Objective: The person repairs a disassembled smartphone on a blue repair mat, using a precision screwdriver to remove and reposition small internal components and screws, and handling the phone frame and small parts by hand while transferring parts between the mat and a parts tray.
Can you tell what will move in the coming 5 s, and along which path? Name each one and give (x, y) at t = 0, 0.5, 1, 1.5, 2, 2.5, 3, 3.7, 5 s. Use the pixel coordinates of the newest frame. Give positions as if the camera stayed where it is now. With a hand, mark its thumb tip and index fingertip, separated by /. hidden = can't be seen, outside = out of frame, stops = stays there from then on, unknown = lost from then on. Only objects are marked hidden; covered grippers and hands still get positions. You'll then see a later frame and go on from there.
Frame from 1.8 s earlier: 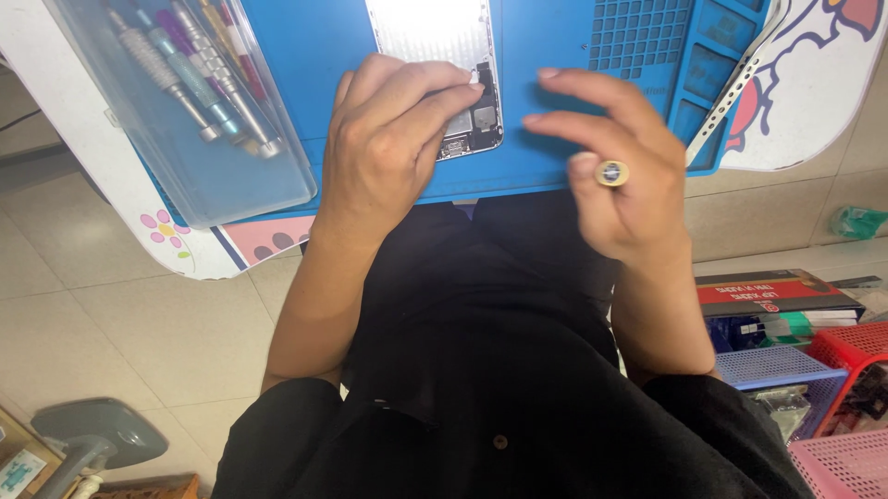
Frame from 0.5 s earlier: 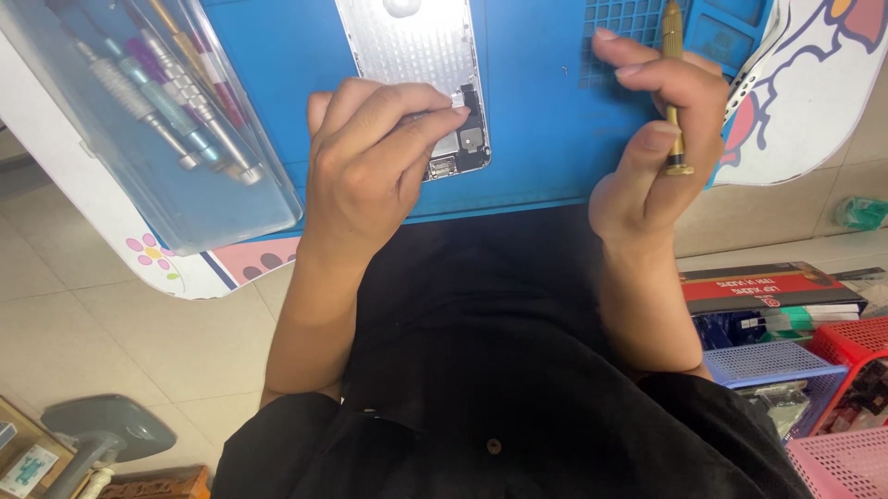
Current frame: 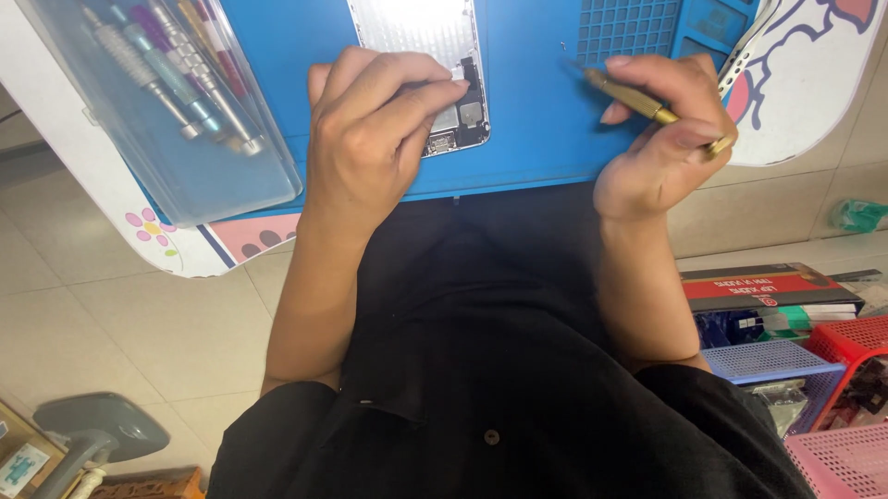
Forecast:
gold precision screwdriver: (649, 107) (660, 85) (652, 90) (635, 94) (617, 101) (614, 104) (585, 122) (569, 113) (567, 122)
right hand: (687, 134)/(618, 65) (705, 104)/(640, 64) (701, 95)/(635, 60) (601, 78)/(619, 78) (589, 87)/(587, 81) (584, 90)/(582, 78) (558, 111)/(560, 85) (547, 105)/(548, 77) (547, 111)/(542, 90)

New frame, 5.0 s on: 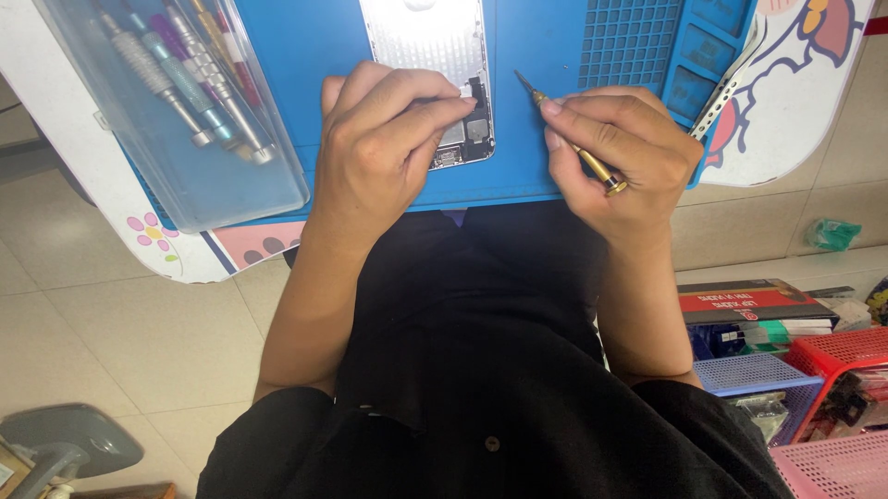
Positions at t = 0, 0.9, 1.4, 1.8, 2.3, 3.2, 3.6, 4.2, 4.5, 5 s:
gold precision screwdriver: (573, 136) (583, 134) (586, 122) (567, 117) (569, 112) (573, 118) (600, 88) (592, 50) (580, 51) (559, 46)
left hand: (458, 114)/(467, 106) (451, 118)/(465, 106) (470, 134)/(466, 108) (468, 139)/(466, 108) (465, 136)/(470, 109) (469, 142)/(469, 111) (462, 139)/(466, 112) (457, 141)/(462, 116) (463, 138)/(467, 114) (465, 133)/(474, 108)
right hand: (553, 125)/(550, 105) (563, 118)/(570, 98) (550, 117)/(548, 118) (536, 107)/(535, 112) (542, 99)/(540, 107) (547, 105)/(546, 116) (595, 77)/(580, 75) (563, 42)/(566, 42) (539, 44)/(545, 48) (519, 51)/(537, 56)

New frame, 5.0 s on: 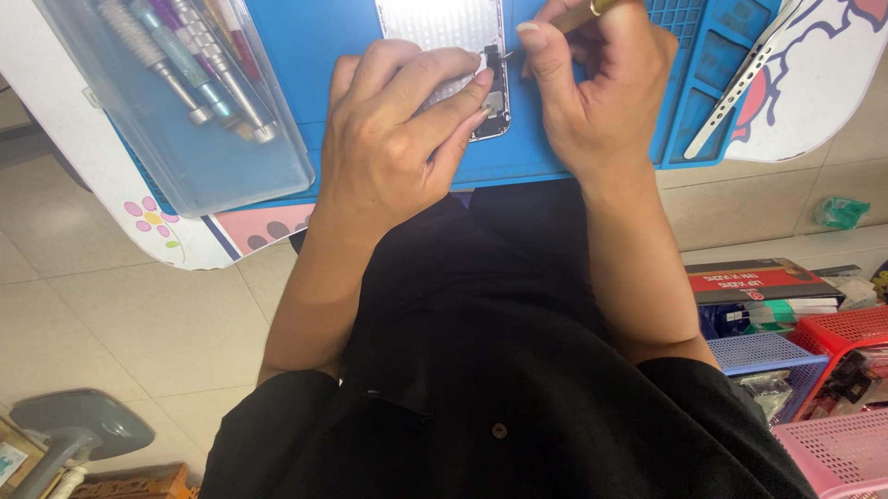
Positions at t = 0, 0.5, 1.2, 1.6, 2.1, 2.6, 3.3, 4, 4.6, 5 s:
gold precision screwdriver: (576, 17) (608, 15) (578, 21) (572, 23) (582, 27) (572, 48) (584, 42) (583, 41) (580, 43) (566, 35)
right hand: (532, 23)/(552, 28) (563, 18)/(569, 33) (540, 22)/(545, 26) (534, 26)/(542, 26) (527, 34)/(534, 39) (518, 44)/(529, 47) (519, 44)/(531, 42) (516, 45)/(528, 43) (521, 43)/(532, 45) (516, 53)/(528, 43)

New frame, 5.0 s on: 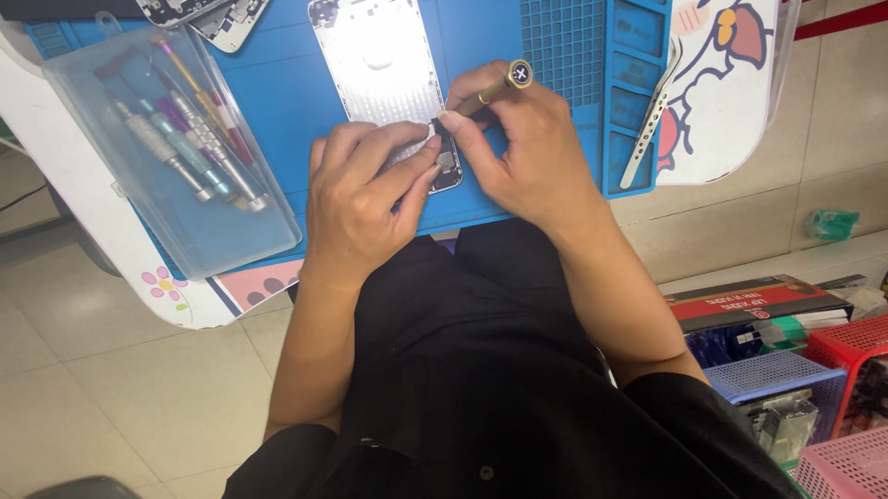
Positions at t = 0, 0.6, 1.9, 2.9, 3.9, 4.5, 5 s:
gold precision screwdriver: (486, 96) (473, 101) (442, 133) (435, 142) (449, 122) stops
left hand: (434, 171)/(438, 142) (433, 179)/(434, 156) (429, 183)/(429, 159) (428, 177)/(427, 156) (431, 170)/(431, 147) stops
right hand: (449, 114)/(457, 105) (444, 130)/(444, 102) (446, 143)/(435, 108) (428, 158)/(425, 117) (460, 127)/(440, 99) (453, 109)/(457, 83) (461, 133)/(452, 115)

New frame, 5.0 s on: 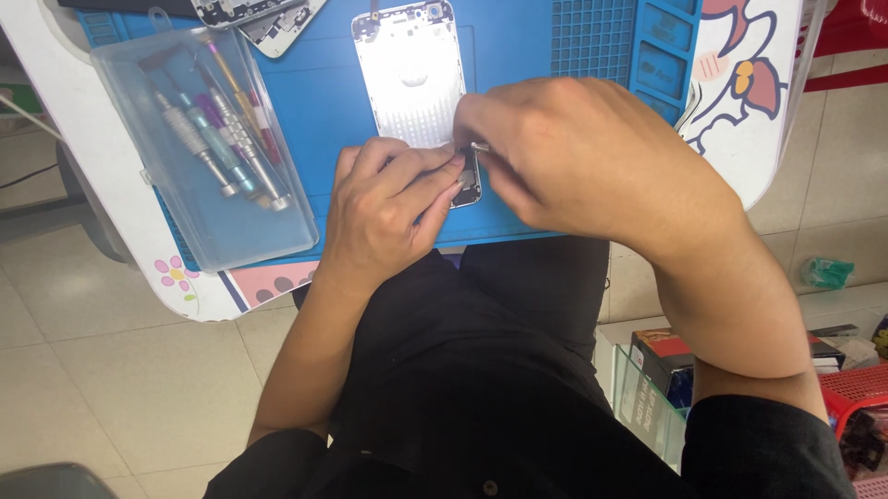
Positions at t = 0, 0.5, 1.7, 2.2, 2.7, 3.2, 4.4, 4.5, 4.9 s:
gold precision screwdriver: (479, 146) (490, 146) (594, 170) (582, 162) (539, 130) (529, 131) (530, 143) stops
left hand: (455, 186)/(458, 164) (453, 190)/(456, 167) (448, 186)/(456, 167) (428, 179)/(447, 145) (455, 177)/(442, 152) (444, 167)/(436, 164) stops
right hand: (489, 156)/(483, 139) (484, 158)/(485, 141) (592, 167)/(592, 154) (583, 154)/(580, 147) (554, 114)/(536, 129) (535, 118)/(525, 130) (541, 130)/(527, 134) stops

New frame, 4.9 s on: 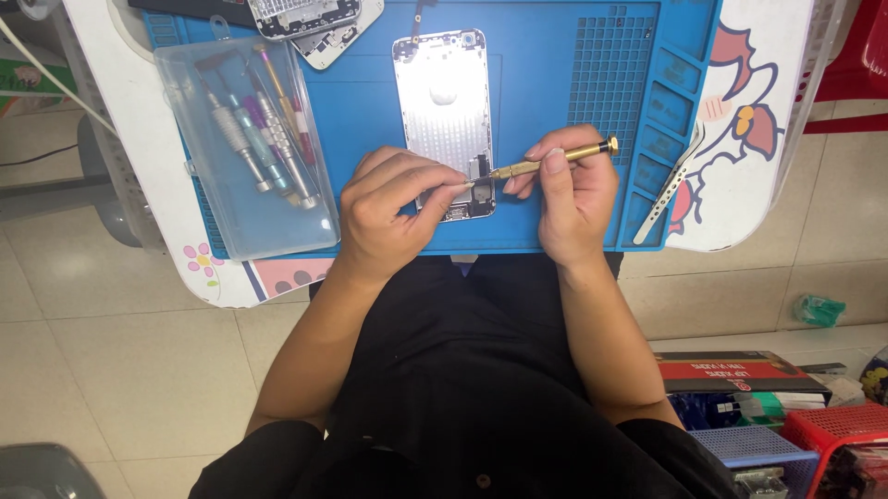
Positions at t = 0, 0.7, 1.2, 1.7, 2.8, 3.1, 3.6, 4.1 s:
gold precision screwdriver: (547, 162) (561, 163) (541, 171) (535, 174) (486, 199) (486, 198) (446, 207) (475, 199)
left hand: (462, 184)/(455, 179) (432, 189)/(461, 163) (444, 183)/(471, 169) (441, 182)/(469, 168) (460, 213)/(463, 179) stops
right hand: (552, 152)/(541, 154) (567, 154)/(550, 159) (534, 169)/(525, 165) (524, 176)/(520, 168) (464, 206)/(476, 193) (472, 197)/(489, 190) (456, 198)/(437, 160) (471, 209)/(471, 167)

